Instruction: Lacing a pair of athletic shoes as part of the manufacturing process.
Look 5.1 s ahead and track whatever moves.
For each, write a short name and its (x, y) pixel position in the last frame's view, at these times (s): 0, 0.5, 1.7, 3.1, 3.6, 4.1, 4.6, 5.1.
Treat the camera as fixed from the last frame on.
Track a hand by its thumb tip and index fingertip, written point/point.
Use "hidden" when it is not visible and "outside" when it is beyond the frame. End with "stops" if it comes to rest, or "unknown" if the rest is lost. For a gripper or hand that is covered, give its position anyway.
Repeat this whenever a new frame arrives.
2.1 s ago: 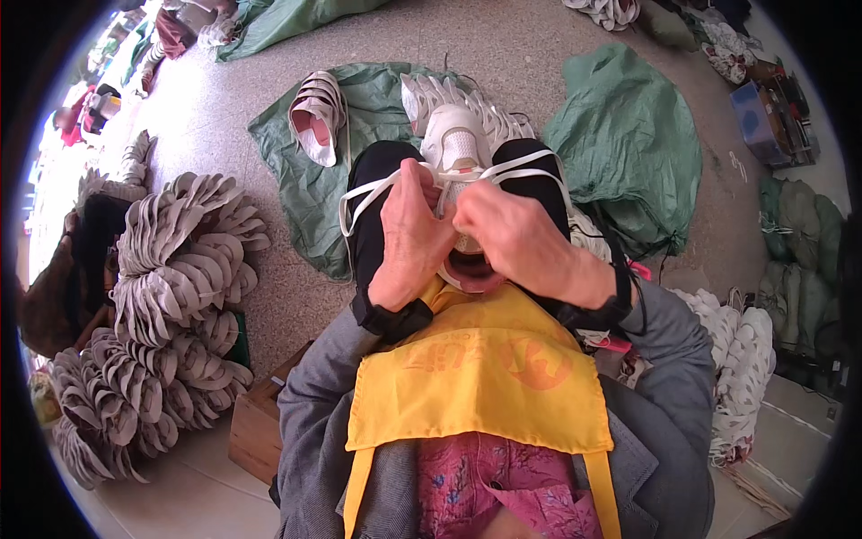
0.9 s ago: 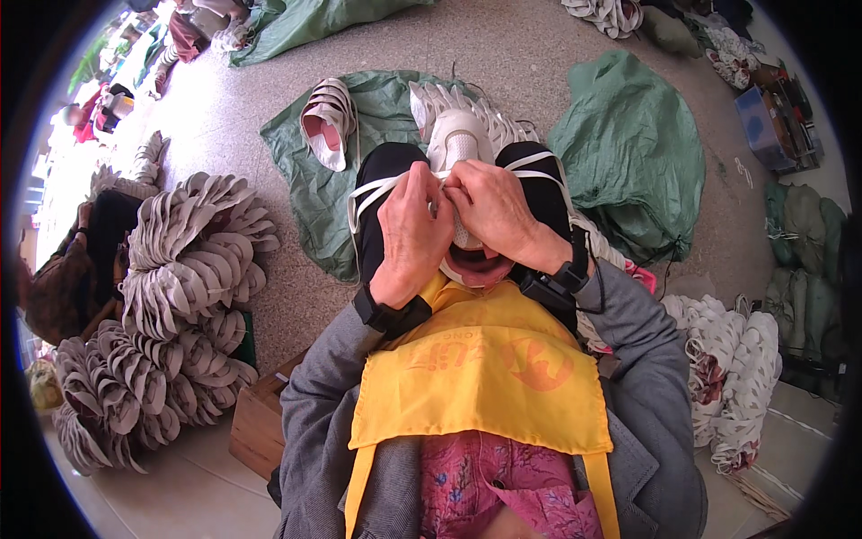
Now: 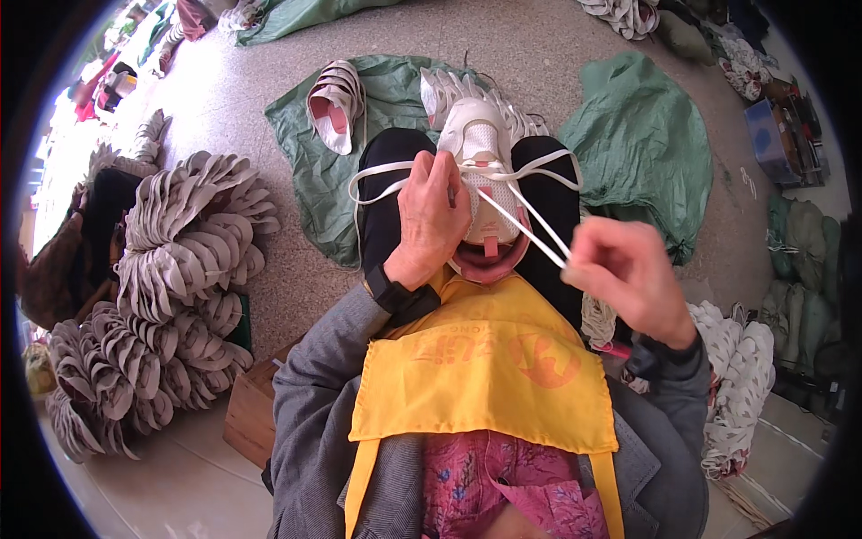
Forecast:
left hand: (454, 182)/(449, 178) (427, 144)/(417, 152) (288, 158)/(288, 183) (449, 171)/(451, 163) (467, 172)/(453, 174) (469, 169)/(452, 176) (475, 189)/(458, 167) (468, 196)/(451, 198)
right hand: (567, 266)/(580, 273) (590, 116)/(578, 137) (677, 209)/(681, 226) (520, 201)/(521, 203) (516, 198)/(520, 201) (514, 196)/(519, 200) (555, 191)/(559, 201) (513, 174)/(516, 171)

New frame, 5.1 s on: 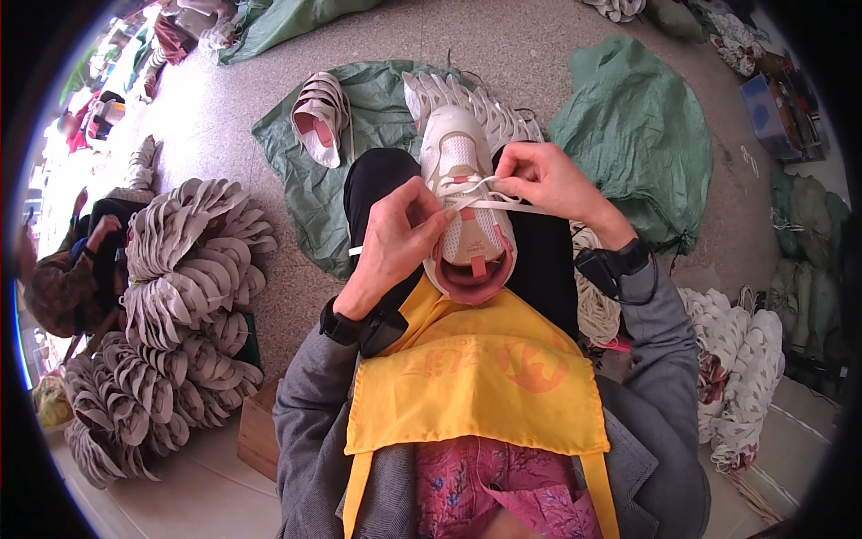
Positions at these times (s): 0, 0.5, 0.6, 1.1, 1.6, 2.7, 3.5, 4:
left hand: (450, 213)/(432, 217) (404, 218)/(384, 214) (380, 229)/(359, 227) (340, 250)/(320, 250) (409, 235)/(391, 225) (349, 227)/(336, 228) (183, 260)/(186, 263) (187, 259)/(184, 257)
right hand: (496, 185)/(500, 181) (484, 215)/(492, 187) (479, 213)/(486, 187) (490, 210)/(500, 198) (489, 212)/(494, 202) (608, 199)/(609, 194) (706, 217)/(705, 214) (674, 210)/(673, 213)

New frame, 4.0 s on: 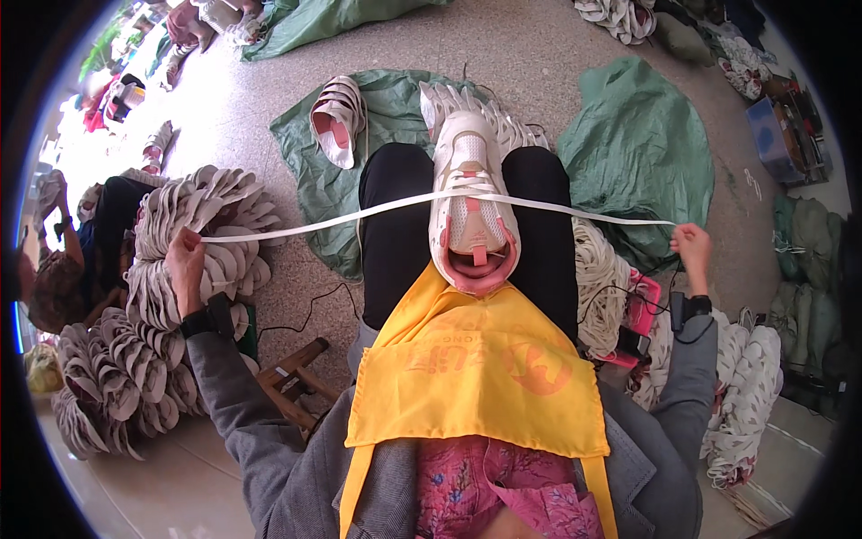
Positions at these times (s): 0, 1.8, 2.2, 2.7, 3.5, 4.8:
left hand: (198, 239)/(195, 237) (426, 200)/(410, 202) (430, 193)/(418, 198) (434, 192)/(422, 196) (441, 201)/(424, 203) (442, 212)/(437, 199)
right hand: (676, 226)/(675, 229) (508, 194)/(508, 191) (501, 196)/(506, 192) (501, 199)/(507, 194) (505, 198)/(518, 189) (506, 218)/(504, 205)

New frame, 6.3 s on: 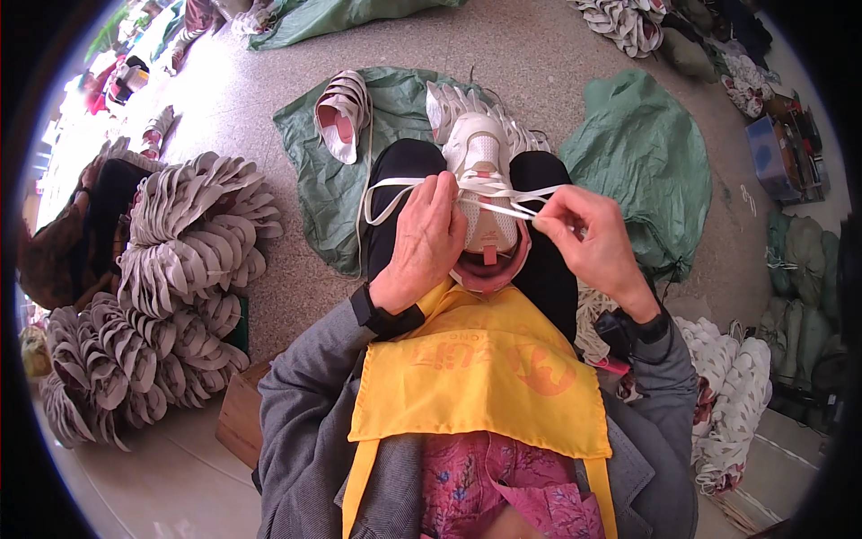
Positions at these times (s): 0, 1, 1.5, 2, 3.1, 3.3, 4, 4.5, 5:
left hand: (453, 204)/(451, 196) (455, 184)/(448, 190) (291, 210)/(290, 210) (448, 202)/(441, 184) (461, 219)/(451, 215) (461, 216)/(452, 214) (461, 210)/(448, 205) (363, 220)/(340, 211) (332, 224)/(305, 219)
right hand: (537, 216)/(548, 218) (530, 196)/(534, 210) (673, 226)/(666, 232) (535, 212)/(535, 216) (512, 198)/(517, 192) (512, 198)/(518, 192) (507, 205)/(516, 192) (501, 214)/(504, 190) (498, 213)/(503, 194)

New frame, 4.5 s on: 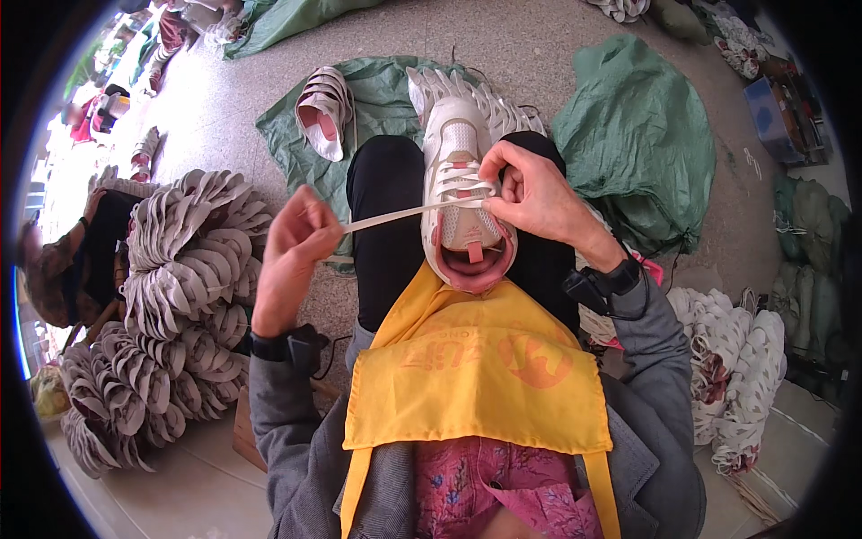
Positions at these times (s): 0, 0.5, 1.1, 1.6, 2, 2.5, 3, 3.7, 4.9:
white flat shoelace: (458, 195) (457, 197) (459, 196) (458, 197) (459, 198) (458, 195) (457, 189) (490, 204) (439, 196)
left hand: (340, 230)/(314, 224) (310, 238)/(282, 236) (404, 221)/(393, 219) (395, 219)/(385, 216) (396, 226)/(391, 222) (400, 208)/(397, 200) (421, 171)/(412, 167) (476, 199)/(480, 188) (332, 198)/(318, 204)
right hand: (486, 204)/(488, 177) (484, 203)/(487, 182) (490, 214)/(505, 199) (495, 211)/(504, 195) (495, 211)/(506, 199) (493, 213)/(508, 207) (500, 214)/(506, 207) (525, 220)/(523, 206) (531, 226)/(535, 220)

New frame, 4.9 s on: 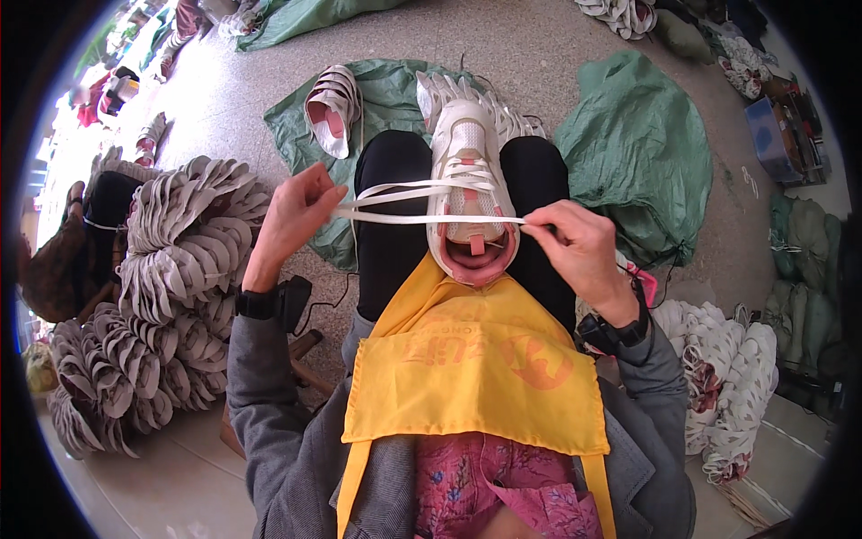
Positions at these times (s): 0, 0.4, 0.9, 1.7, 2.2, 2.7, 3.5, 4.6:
white flat shoelace: (447, 191) (459, 177) (460, 179) (464, 179) (465, 179) (469, 177) stops
left hand: (342, 188)/(328, 192) (463, 222)/(463, 216) (449, 215)/(448, 212) (449, 199)/(442, 195) (445, 200)/(439, 196) (459, 195)/(454, 187) stops
right hand: (534, 226)/(538, 220) (486, 227)/(489, 219) (493, 244)/(492, 234) (480, 257)/(489, 241) (475, 260)/(488, 243) (487, 244)/(489, 239) (504, 229)/(498, 221) (497, 203)/(491, 182)

